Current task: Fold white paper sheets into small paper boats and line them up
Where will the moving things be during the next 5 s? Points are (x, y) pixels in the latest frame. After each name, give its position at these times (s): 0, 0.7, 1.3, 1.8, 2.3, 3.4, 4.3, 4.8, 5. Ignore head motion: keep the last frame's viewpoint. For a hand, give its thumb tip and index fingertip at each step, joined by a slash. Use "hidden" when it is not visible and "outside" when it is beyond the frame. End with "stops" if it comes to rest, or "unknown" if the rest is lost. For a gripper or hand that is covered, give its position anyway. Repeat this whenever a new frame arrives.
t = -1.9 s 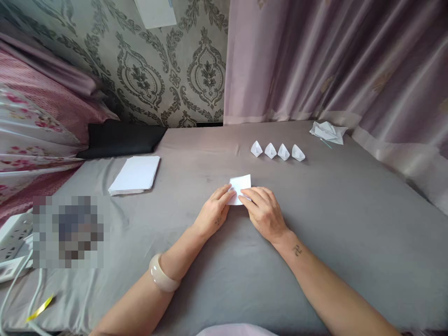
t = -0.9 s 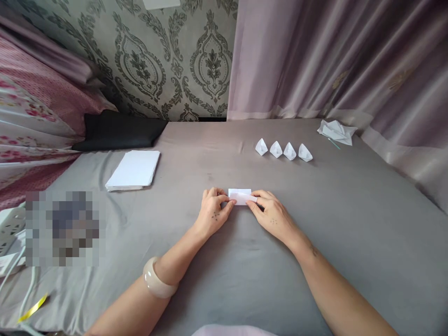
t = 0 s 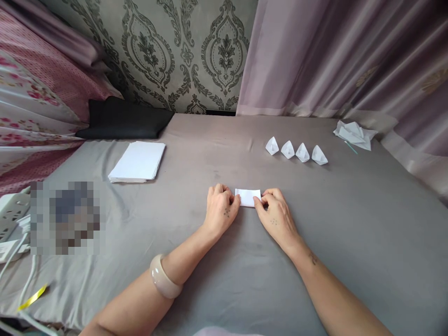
folded white paper sheet: (248, 197) (247, 197) (247, 197) (246, 196) (246, 199) (247, 199) (239, 191) stops
left hand: (237, 196)/(235, 206) (236, 196)/(233, 206) (236, 197)/(233, 202) (239, 214)/(244, 211) (227, 217)/(235, 207) (239, 201)/(236, 200) (229, 202)/(233, 194) (234, 203)/(238, 203) (233, 199)/(236, 200)
right hand: (257, 198)/(260, 208) (256, 198)/(260, 208) (257, 199)/(262, 207) (251, 210)/(241, 205) (237, 221)/(237, 204) (251, 221)/(250, 208) (253, 202)/(244, 203) (254, 204)/(246, 197) (253, 200)/(248, 201)

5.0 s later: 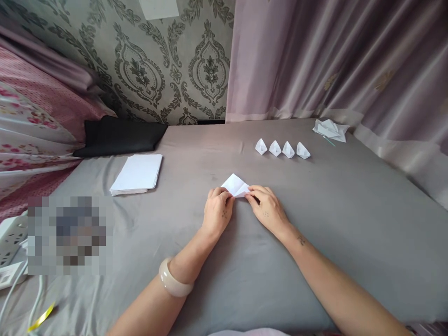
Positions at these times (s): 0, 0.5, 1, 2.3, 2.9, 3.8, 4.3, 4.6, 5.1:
left hand: (231, 197)/(234, 199) (231, 195)/(231, 197) (232, 196)/(231, 199) (229, 206)/(233, 205) (225, 190)/(226, 176) (227, 205)/(232, 206) (229, 197)/(230, 200) stops
right hand: (249, 195)/(245, 198) (248, 191)/(249, 195) (247, 191)/(250, 195) (241, 209)/(235, 195) (238, 209)/(233, 195) (246, 207)/(233, 204) (248, 205)/(234, 205) (250, 207)/(236, 207) (251, 207)/(238, 209)

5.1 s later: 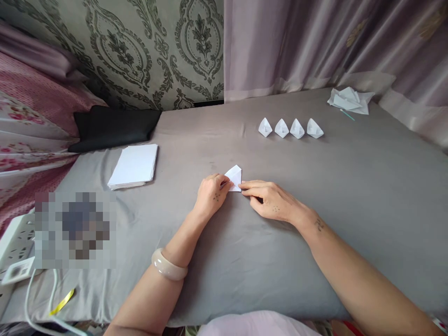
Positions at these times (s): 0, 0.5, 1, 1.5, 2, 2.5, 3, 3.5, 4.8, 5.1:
left hand: (230, 183)/(230, 186) (230, 183)/(230, 186) (226, 184)/(226, 188) (226, 183)/(224, 187) (225, 182)/(224, 186) (225, 182)/(224, 186) (229, 189)/(221, 187) (220, 186)/(215, 189) (239, 199)/(239, 187) (239, 200)/(239, 189)
right hand: (255, 196)/(240, 199) (257, 198)/(235, 195) (256, 200)/(235, 196) (254, 198)/(235, 196) (253, 199)/(237, 199) (251, 198)/(237, 198) (250, 197)/(230, 184) (249, 197)/(229, 185) (252, 183)/(236, 183) (240, 173)/(235, 170)

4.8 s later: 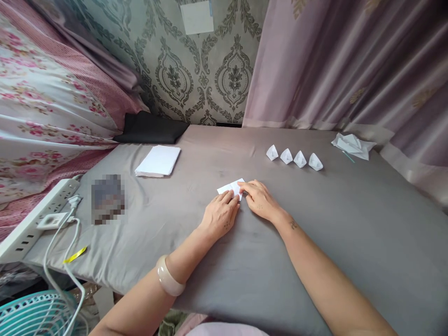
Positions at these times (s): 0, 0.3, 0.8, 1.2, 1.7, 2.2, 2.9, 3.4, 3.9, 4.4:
left hand: (238, 205)/(240, 196) (238, 207)/(239, 198) (235, 205)/(238, 204) (235, 196)/(235, 196) (236, 197)/(234, 187) (234, 197)/(233, 187) (227, 189)/(227, 190) (227, 188)/(228, 191) (222, 195)/(225, 196) (230, 213)/(231, 196)
right hand: (252, 195)/(238, 192) (244, 184)/(240, 182) (245, 190)/(246, 192) (246, 193)/(247, 187) (244, 194)/(241, 186) (244, 193)/(239, 187) (242, 193)/(240, 193) (243, 193)/(239, 195) (246, 199)/(240, 196) (234, 202)/(230, 190)

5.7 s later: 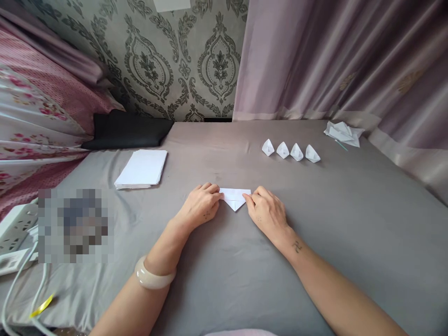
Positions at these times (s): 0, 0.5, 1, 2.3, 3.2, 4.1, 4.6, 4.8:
left hand: (218, 199)/(223, 200) (230, 199)/(225, 192) (233, 200)/(234, 193) (225, 198)/(223, 199) (222, 196)/(218, 201) (221, 196)/(219, 193) (230, 216)/(234, 203) (227, 215)/(232, 203)
right hand: (246, 196)/(251, 205) (247, 198)/(245, 192) (248, 202)/(243, 195) (247, 197)/(246, 202) (248, 197)/(256, 204) (251, 198)/(250, 197) (236, 216)/(228, 200) (236, 215)/(230, 200)

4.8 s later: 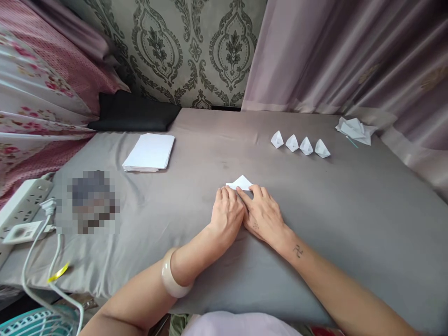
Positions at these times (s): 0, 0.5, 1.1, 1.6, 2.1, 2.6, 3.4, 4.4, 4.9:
folded white paper sheet: (241, 183) (245, 184) (247, 173) (260, 194) (256, 196) (260, 192) (263, 204) (260, 204) (254, 206)
left hand: (234, 203)/(240, 192) (235, 194)/(236, 193) (237, 180)/(236, 183) (257, 192)/(257, 193) (254, 188)/(256, 188) (255, 188)/(259, 187) (258, 192)/(262, 191) (252, 187)/(257, 188) (250, 185)/(251, 187)
right hand: (243, 203)/(238, 188) (261, 199)/(256, 191) (263, 183)/(262, 171) (263, 187)/(259, 186) (266, 190)/(261, 190) (267, 191)/(265, 181) (265, 192)/(261, 193) (267, 195)/(251, 188) (263, 203)/(248, 200)

